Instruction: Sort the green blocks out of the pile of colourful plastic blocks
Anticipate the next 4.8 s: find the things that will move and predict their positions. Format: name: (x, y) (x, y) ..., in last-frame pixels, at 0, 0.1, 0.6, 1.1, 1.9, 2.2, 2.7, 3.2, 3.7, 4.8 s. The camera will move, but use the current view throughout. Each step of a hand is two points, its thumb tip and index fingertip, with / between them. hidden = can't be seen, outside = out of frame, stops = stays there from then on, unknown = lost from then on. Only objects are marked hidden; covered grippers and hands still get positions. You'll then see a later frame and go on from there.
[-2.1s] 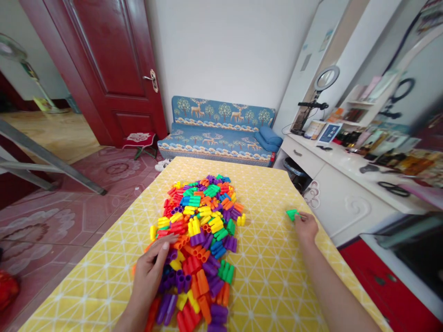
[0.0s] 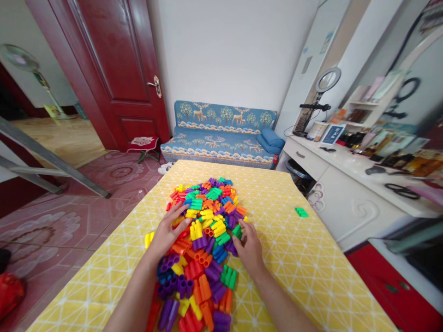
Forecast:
green plastic block: (237, 231) (243, 228) (303, 224) (303, 216) stops
green plastic block: (197, 204) (197, 204) (197, 204) (197, 204) (197, 204) (195, 202) (244, 202) (288, 225) (305, 226) hidden
right hand: (237, 237)/(238, 221) (242, 234)/(244, 220) (301, 224)/(305, 220) (292, 222)/(292, 218) (236, 216)/(232, 209) (197, 207)/(195, 192) (244, 204)/(243, 199) (288, 227)/(288, 221) (299, 223)/(309, 223) (298, 213)/(311, 211)

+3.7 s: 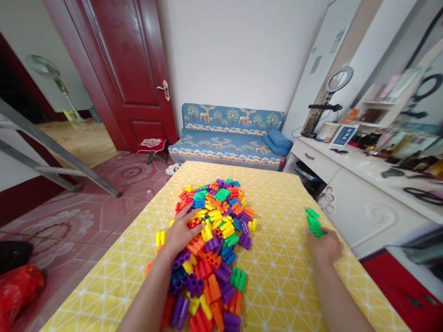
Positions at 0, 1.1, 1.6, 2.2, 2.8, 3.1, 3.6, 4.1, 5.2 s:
green plastic block: (222, 195) (222, 195) (222, 195) (218, 196) (270, 211) (271, 213) (285, 210) (313, 213) (312, 214)
right hand: (310, 228)/(320, 228) (308, 216)/(322, 215) (243, 205)/(241, 197) (223, 200)/(216, 192) (273, 207)/(274, 214) (277, 213)/(277, 207) (284, 213)/(286, 205) (308, 213)/(320, 213) (270, 204)/(271, 197)

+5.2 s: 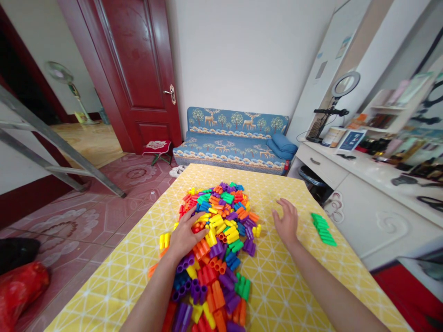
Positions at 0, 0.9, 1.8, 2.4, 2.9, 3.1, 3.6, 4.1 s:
green plastic block: (227, 197) (251, 191) (283, 221) (327, 231) stops
left hand: (205, 229)/(204, 214) (205, 229)/(204, 213) (205, 229)/(204, 214) (205, 229)/(204, 214) (205, 230)/(204, 213) (205, 229)/(204, 214) (205, 217)/(206, 211) (199, 203)/(207, 196)
right hand: (275, 210)/(276, 202) (251, 195)/(253, 193) (281, 223)/(283, 216) (321, 233)/(334, 226) (321, 230)/(333, 223) (295, 225)/(304, 215) (257, 224)/(260, 218) (257, 224)/(259, 219)

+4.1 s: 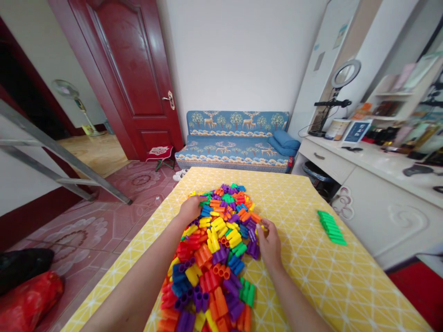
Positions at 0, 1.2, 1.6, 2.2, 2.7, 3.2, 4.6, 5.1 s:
green plastic block: (206, 198) (272, 223) (312, 244) (338, 238) stops
green plastic block: hidden (229, 199) (229, 199) (229, 199) (229, 199) (229, 199) (227, 194) (223, 232)
purple plastic block: hidden hidden hidden hidden hidden hidden (233, 200) (234, 234)
left hand: (200, 207)/(208, 199) (221, 234)/(220, 219) (221, 235)/(221, 219) (221, 235)/(221, 218) (222, 235)/(221, 218) (222, 237)/(220, 221) (227, 205)/(228, 191) (228, 241)/(225, 225)
right hand: (260, 225)/(262, 220) (270, 230)/(272, 218) (311, 247)/(310, 238) (346, 247)/(338, 232) (336, 245)/(332, 230) (258, 227)/(260, 220) (262, 227)/(261, 221) (235, 235)/(234, 225)

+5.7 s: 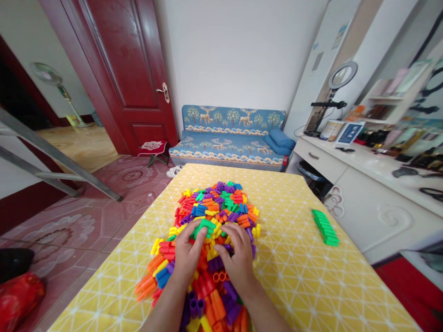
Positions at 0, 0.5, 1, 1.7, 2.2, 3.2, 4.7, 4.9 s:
green plastic block: (208, 227) (218, 234) (256, 221) (340, 254) (337, 251) (340, 254) stops
green plastic block: (199, 231) (210, 241) (209, 235) (207, 235) (207, 235) (223, 229) (221, 240) (223, 239)
left hand: (205, 229)/(206, 224) (218, 240)/(219, 229) (212, 235)/(217, 224) (210, 234)/(214, 226) (210, 233)/(214, 226) (215, 243)/(221, 225) (221, 240)/(223, 236) (219, 241)/(224, 236)
right hand: (220, 242)/(220, 230) (223, 242)/(219, 224) (256, 230)/(262, 216) (344, 260)/(339, 247) (334, 252)/(339, 254) (226, 234)/(224, 219) (224, 246)/(217, 230) (222, 245)/(221, 227)

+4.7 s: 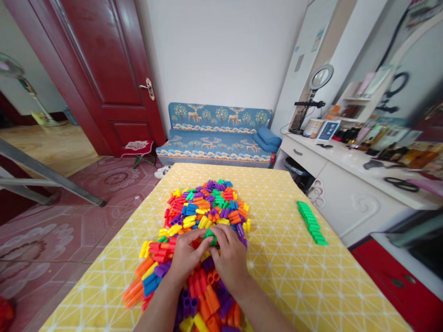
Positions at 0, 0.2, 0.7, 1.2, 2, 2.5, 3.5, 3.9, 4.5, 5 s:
green plastic block: (211, 237) (213, 235) (322, 228) (319, 233) (320, 238) stops
green plastic block: hidden hidden (233, 241) (233, 241) (230, 239) (264, 233) (318, 227) stops
green plastic block: hidden hidden hidden hidden hidden (226, 237) (226, 237) (226, 237) (233, 230) (272, 232)
left hand: (212, 237)/(214, 233) (211, 238)/(215, 234) (208, 234)/(213, 232) (208, 233)/(213, 233) stops
right hand: (215, 243)/(208, 228) (214, 242)/(212, 225) (319, 233)/(318, 222) (322, 238)/(314, 225) (235, 240)/(229, 235) (270, 235)/(267, 225) (322, 230)/(312, 219) (245, 238)/(235, 230) (244, 233)/(234, 225) (286, 240)/(270, 227)

